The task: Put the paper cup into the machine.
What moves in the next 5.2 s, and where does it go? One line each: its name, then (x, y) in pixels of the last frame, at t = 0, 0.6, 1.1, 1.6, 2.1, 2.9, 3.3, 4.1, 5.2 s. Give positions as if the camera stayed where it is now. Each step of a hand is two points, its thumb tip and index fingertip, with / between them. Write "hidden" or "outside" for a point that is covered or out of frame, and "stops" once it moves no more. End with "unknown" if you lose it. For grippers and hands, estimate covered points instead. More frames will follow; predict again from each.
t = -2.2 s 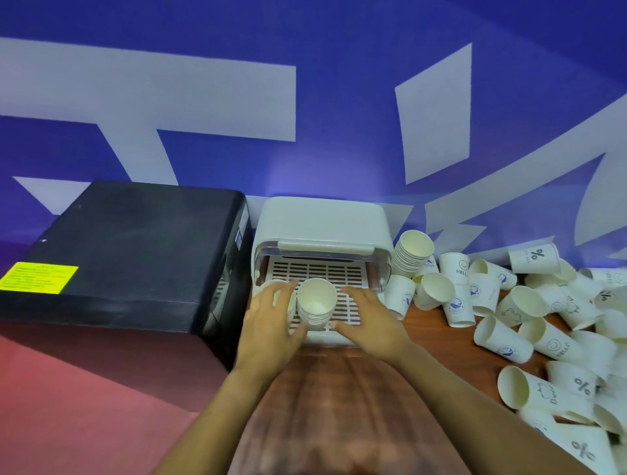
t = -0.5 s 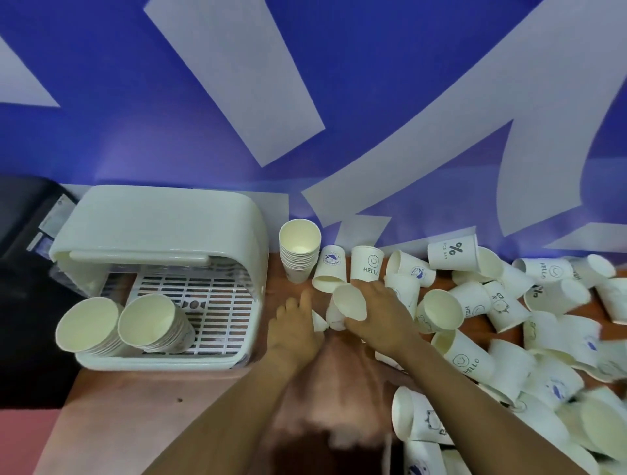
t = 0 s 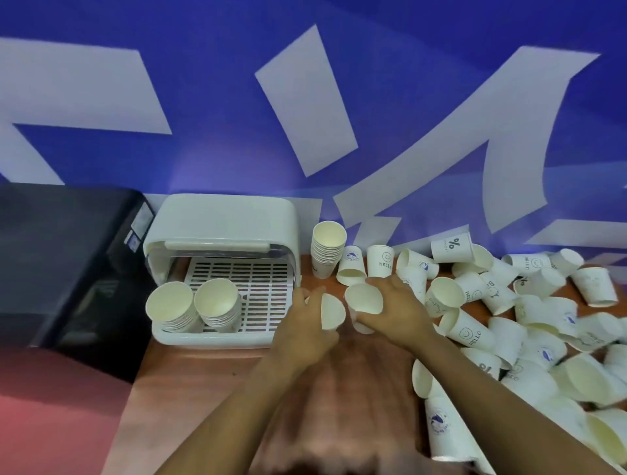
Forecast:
white paper cup with blue logo: (330, 311) (186, 315) (142, 289) (173, 298) (168, 301) (168, 301) (168, 301) (168, 301) hidden
white paper cup: (363, 305) (257, 302) (205, 289) (212, 298) stops
white paper cup with blue logo: (443, 414) (443, 414) (443, 414) (443, 414) (443, 414) (443, 414) (450, 424) (409, 425) (150, 307)
white paper cup with black drawing: (426, 379) (426, 379) (426, 379) (426, 379) (426, 379) (443, 380) (433, 378) (420, 369) (225, 310)
left hand: (340, 327)/(325, 282) (190, 337)/(180, 280) (153, 300)/(134, 253) (178, 321)/(156, 271) (216, 347)/(207, 290) (456, 429)/(421, 408) (483, 448)/(434, 410) (421, 425)/(387, 398) (150, 311)/(144, 271)
right hand: (352, 310)/(366, 277) (245, 316)/(259, 269) (188, 303)/(208, 256) (195, 318)/(222, 276) (258, 357)/(272, 318) (457, 387)/(447, 352) (436, 391)/(432, 345) (424, 389)/(422, 339) (213, 335)/(232, 270)

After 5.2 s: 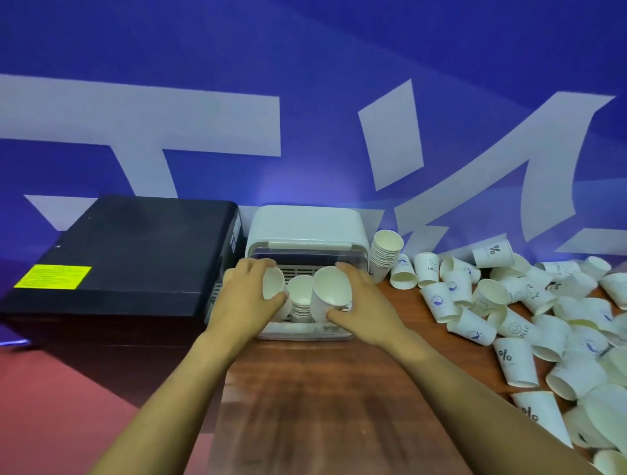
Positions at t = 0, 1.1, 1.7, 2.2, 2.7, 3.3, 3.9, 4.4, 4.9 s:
white paper cup with black drawing: (330, 293) (307, 290) (305, 288) (305, 288) (305, 288) (305, 288) (305, 288) (305, 288) hidden
white paper cup with percent sign: outside outside outside outside outside (551, 447) (352, 348) (265, 286) (267, 282)
white paper cup with percent sign: hidden hidden outside outside (607, 473) (575, 442) (415, 358) (335, 291) (314, 279)
left hand: (284, 288)/(274, 258) (285, 307)/(273, 269) (365, 368)/(352, 321) (548, 453)/(509, 411) outside/(571, 460) (585, 469)/(532, 418) (373, 377)/(345, 333) (277, 302)/(255, 260) (279, 294)/(257, 262)
right hand: (328, 310)/(337, 260) (307, 314)/(317, 269) (404, 387)/(421, 336) (570, 444)/(565, 391) outside/(626, 445) outside/(585, 407) (418, 367)/(422, 323) (323, 309)/(341, 268) (303, 290)/(320, 257)

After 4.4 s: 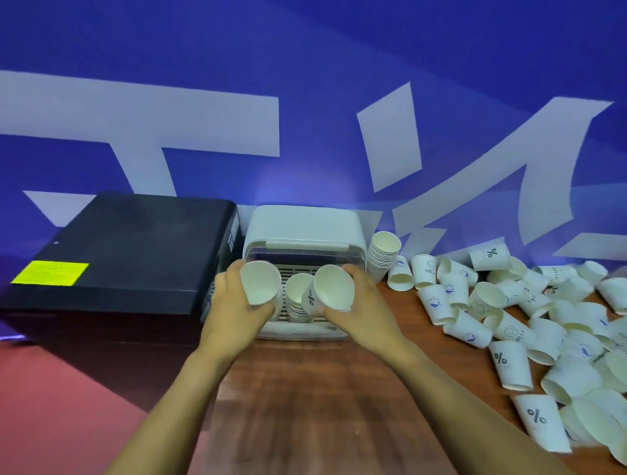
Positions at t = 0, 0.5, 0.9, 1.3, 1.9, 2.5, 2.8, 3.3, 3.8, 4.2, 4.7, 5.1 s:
white paper cup with percent sign: (330, 291) (310, 279) (301, 289) (304, 288) (304, 288) (304, 288) (304, 288) (304, 288) (304, 288) (304, 288) hidden hidden
white paper cup with percent sign: (542, 422) (542, 422) (542, 422) (542, 422) (542, 422) (548, 420) (540, 419) (477, 373) (373, 322) (281, 285) (265, 274) (270, 286)
white paper cup: (593, 420) (593, 420) (593, 420) (593, 420) (593, 420) (587, 420) (582, 419) (537, 376) (425, 334) (338, 297) (309, 277) (301, 290)
left hand: (272, 302)/(251, 260) (274, 294)/(253, 261) (277, 313)/(252, 272) (318, 319)/(307, 275) (455, 366)/(446, 334) (575, 410)/(537, 395) (562, 416)/(529, 389) (510, 392)/(472, 349) (390, 341)/(370, 294) (293, 303)/(279, 259) (279, 282)/(256, 245) (284, 298)/(254, 262)
right hand: (318, 309)/(336, 269) (298, 290)/(316, 257) (296, 311)/(314, 273) (345, 328)/(354, 295) (494, 373)/(489, 359) (601, 448)/(573, 385) (588, 432)/(570, 385) (541, 388)/(529, 345) (421, 346)/(420, 319) (327, 309)/(339, 273) (297, 288)/(313, 249) (291, 303)/(306, 267)

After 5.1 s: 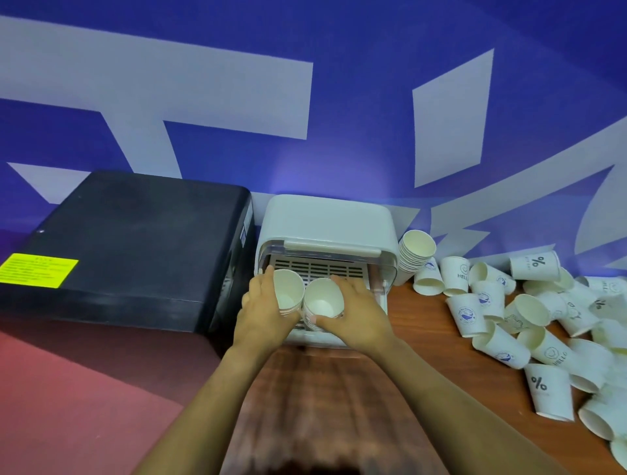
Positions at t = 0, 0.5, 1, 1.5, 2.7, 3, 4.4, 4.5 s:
white paper cup with percent sign: (287, 291) (285, 292) (300, 274) hidden hidden hidden hidden hidden
white paper cup: (323, 299) (327, 296) (345, 275) hidden hidden hidden hidden hidden
stack of white paper cups: (289, 308) (286, 300) (301, 281) hidden (294, 265) stops
stack of white paper cups: (316, 314) (325, 305) (341, 289) hidden (343, 269) stops
white paper cup with blue logo: (467, 314) (467, 314) (467, 314) (467, 314) (467, 314) (467, 314) (465, 324) (466, 329)
white paper cup with blue logo: (502, 347) (502, 347) (502, 347) (502, 347) (502, 347) (502, 347) (513, 345) (524, 346)
left hand: (303, 309)/(270, 263) (300, 321)/(278, 282) (313, 296)/(295, 278) (313, 264)/(303, 249) (463, 366)/(447, 340) (503, 361)/(482, 334) (476, 317)/(441, 302) (478, 324)/(442, 306)
right hand: (311, 316)/(330, 273) (311, 325)/(332, 286) (326, 306)/(348, 280) (338, 264)/(349, 252) (520, 364)/(516, 353) (553, 355)/(545, 339) (518, 358)/(505, 313) (526, 360)/(516, 314)

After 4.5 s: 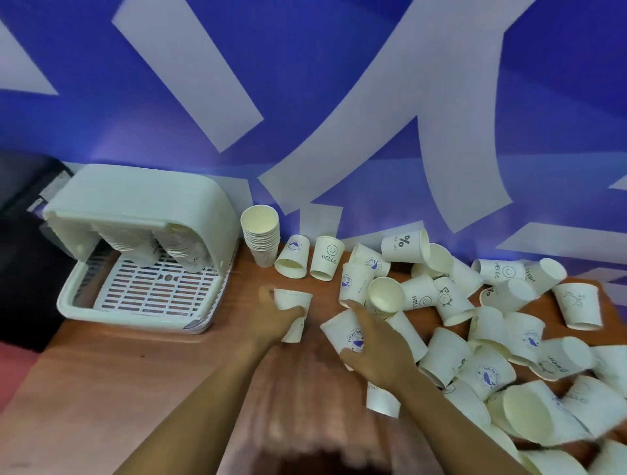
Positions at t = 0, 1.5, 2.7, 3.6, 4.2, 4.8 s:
white paper cup with blue logo: (291, 313) (70, 275) (89, 285) stops
white paper cup with blue logo: (344, 334) (125, 284) (129, 290) (134, 291) stops
white paper cup with percent sign: (383, 400) (383, 400) (383, 400) (383, 400) (387, 386) (388, 382)
white HELLO smiley paper cup: (408, 336) (408, 336) (408, 336) (408, 336) (400, 335) (386, 330)
left hand: (305, 308)/(277, 288) (61, 294)/(63, 249) (89, 307)/(81, 252) (259, 379)/(263, 337) (380, 374)/(362, 350) (408, 370)/(382, 346)
right hand: (341, 349)/(347, 298) (89, 307)/(121, 252) (73, 315)/(128, 266) (325, 394)/(343, 356) (409, 353)/(413, 323) (383, 341)/(396, 304)

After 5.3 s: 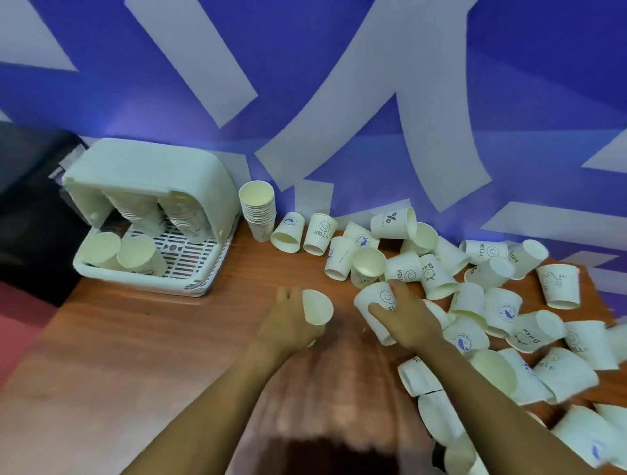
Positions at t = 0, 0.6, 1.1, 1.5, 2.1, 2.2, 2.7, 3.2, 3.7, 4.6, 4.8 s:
white paper cup with percent sign: (315, 309) (173, 287) (64, 253) (55, 223) (99, 236) (104, 241) (101, 247) stops
white HELLO smiley paper cup: (377, 310) (259, 302) (150, 275) (124, 235) (142, 246) (143, 250) stops
left hand: (325, 326)/(303, 291) (173, 306)/(171, 261) (61, 271)/(61, 221) (61, 236)/(51, 196) (103, 248)/(95, 213) (107, 254)/(101, 219) (101, 254)/(97, 215) (159, 298)/(168, 259) (288, 285)/(284, 248) (355, 259)/(347, 235) (355, 262)/(345, 241)
right hand: (369, 302)/(388, 280) (233, 298)/(266, 265) (115, 285)/(148, 238) (88, 253)/(122, 210) (111, 255)/(146, 220) (114, 262)/(148, 224) (121, 272)/(160, 234) (198, 311)/(233, 272) (327, 295)/(348, 259) (358, 268)/(377, 235) (359, 265)/(375, 235)

